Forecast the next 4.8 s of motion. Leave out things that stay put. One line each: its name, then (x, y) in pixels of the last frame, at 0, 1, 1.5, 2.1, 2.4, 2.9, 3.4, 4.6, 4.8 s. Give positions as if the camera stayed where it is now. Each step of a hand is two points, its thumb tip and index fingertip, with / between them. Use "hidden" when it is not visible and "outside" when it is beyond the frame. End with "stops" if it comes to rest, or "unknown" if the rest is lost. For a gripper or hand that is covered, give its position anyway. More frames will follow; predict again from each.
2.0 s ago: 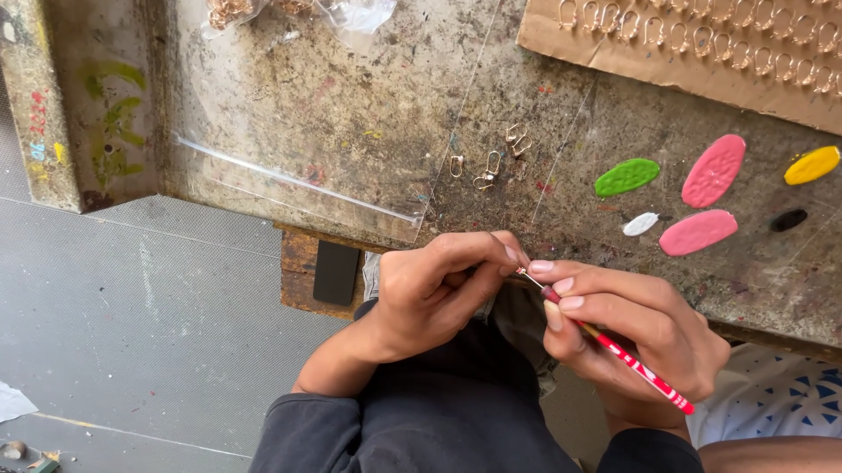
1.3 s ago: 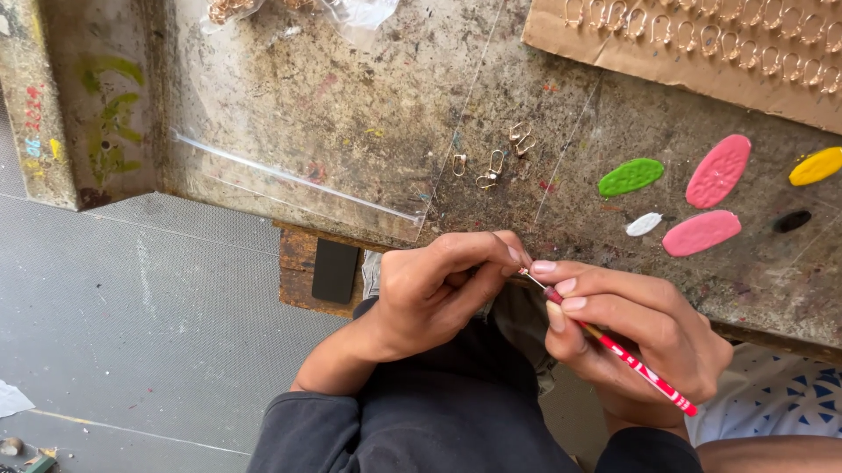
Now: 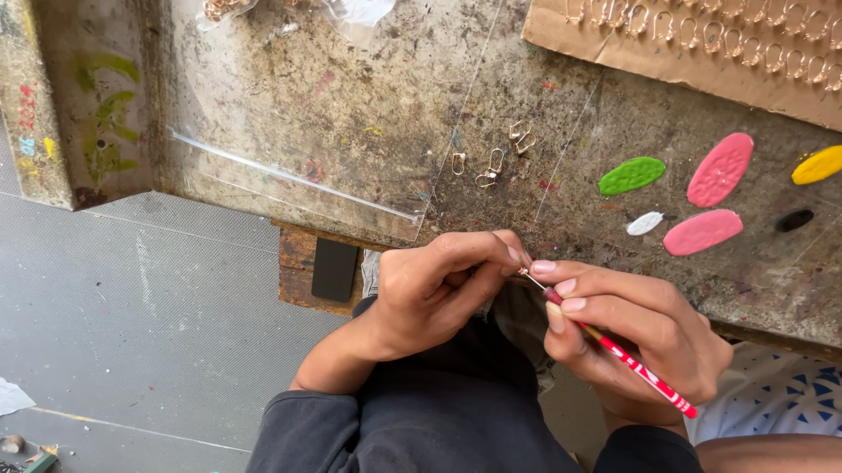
red fine-tipped paint tool: (617, 349) (617, 346) (613, 344) (614, 345) (620, 353) (833, 270) outside (628, 333) (627, 332)
right hand: (554, 309)/(572, 305) (551, 304)/(564, 313) (548, 302)/(559, 309) (549, 305)/(561, 310) (560, 314)/(584, 320) (809, 237)/(826, 243) outside (543, 281)/(564, 299) (544, 279)/(564, 297)

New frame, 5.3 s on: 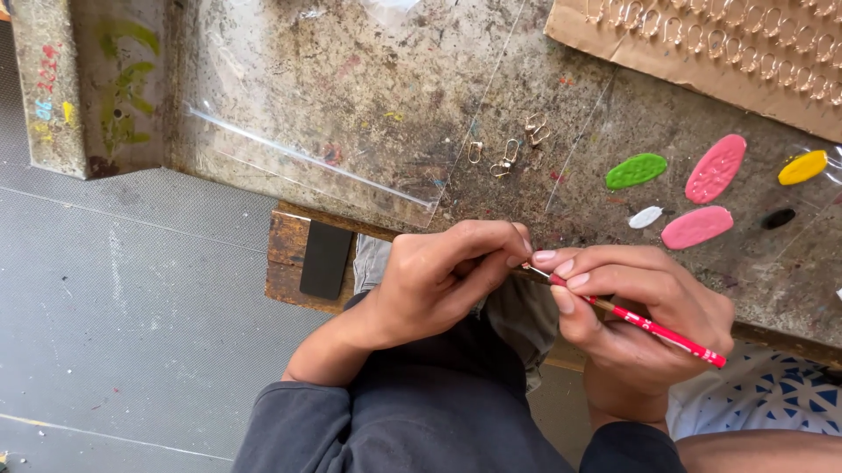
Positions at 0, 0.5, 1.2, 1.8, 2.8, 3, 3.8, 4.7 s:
red fine-tipped paint tool: (633, 318) (631, 320) (613, 338) (604, 338) (606, 337) (605, 338) (627, 353) (775, 383)
right hand: (555, 267)/(573, 286) (557, 267)/(572, 286) (551, 294)/(573, 300) (547, 292)/(567, 299) (551, 294)/(572, 298) (549, 294)/(567, 299) (573, 314)/(600, 315) (777, 343)/(801, 353)

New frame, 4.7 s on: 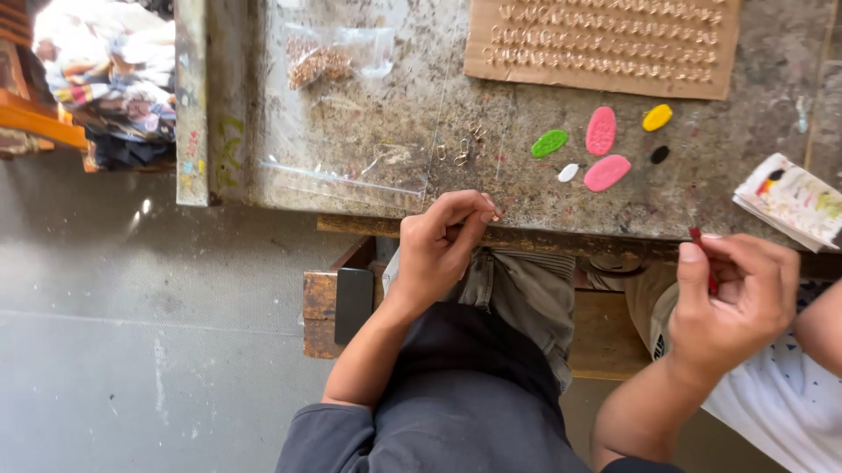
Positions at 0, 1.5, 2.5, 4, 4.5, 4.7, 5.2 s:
red fine-tipped paint tool: (707, 267) (782, 250) (778, 243) (764, 253) (776, 256) stops
small gold earring: (496, 217) (480, 225) outside outside stops
left hand: (485, 213)/(484, 208) (463, 212)/(465, 218) outside outside (490, 159)/(487, 129) (474, 151)/(474, 134) (471, 148)/(478, 141)
right hand: (695, 236)/(714, 238) (801, 252)/(813, 242) (796, 252)/(813, 256) (794, 255)/(789, 252) (779, 256)/(795, 253) stops

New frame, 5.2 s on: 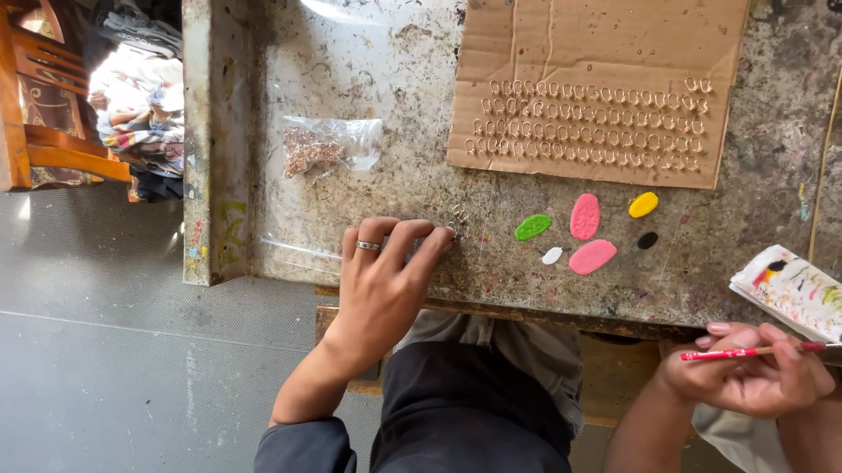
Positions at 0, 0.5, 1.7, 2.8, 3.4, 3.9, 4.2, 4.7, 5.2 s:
red fine-tipped paint tool: (760, 351) (759, 349) (754, 351) (820, 373) (819, 354) (801, 361) (815, 353) (696, 368) (705, 355)
small gold earring: (454, 235) (455, 236) (458, 234) (536, 315) (526, 306) (529, 309) (526, 310) stops
left hand: (439, 240)/(446, 233) (461, 245)/(445, 237) (419, 245)/(455, 239) (530, 318)/(527, 317) (518, 309)/(515, 305) (520, 307)/(517, 308) (513, 307)/(513, 307) (509, 307)/(509, 303) (509, 305)/(507, 303)
right hand: (766, 344)/(783, 346) (765, 344)/(782, 343) (771, 359)/(779, 344) (806, 349)/(809, 346) (818, 343)/(809, 331) (818, 358)/(818, 340) (836, 369)/(806, 357) (668, 332)/(676, 325) (657, 327)/(683, 332)

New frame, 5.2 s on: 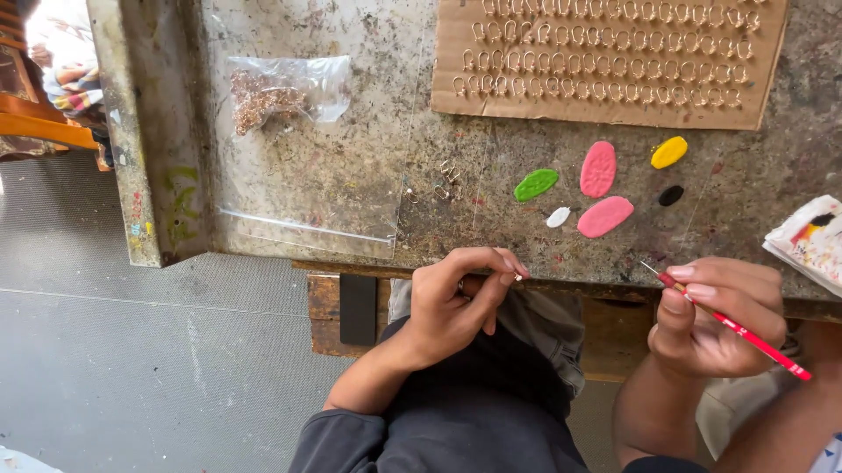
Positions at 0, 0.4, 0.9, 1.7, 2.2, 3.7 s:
red fine-tipped paint tool: (730, 323) (734, 328) (815, 343) (743, 333) (729, 264) (691, 278)
right hand: (675, 293)/(705, 297) (685, 295)/(707, 302) (803, 298)/(815, 319) (728, 282)/(739, 294) (683, 229)/(694, 239) (629, 250)/(642, 250)

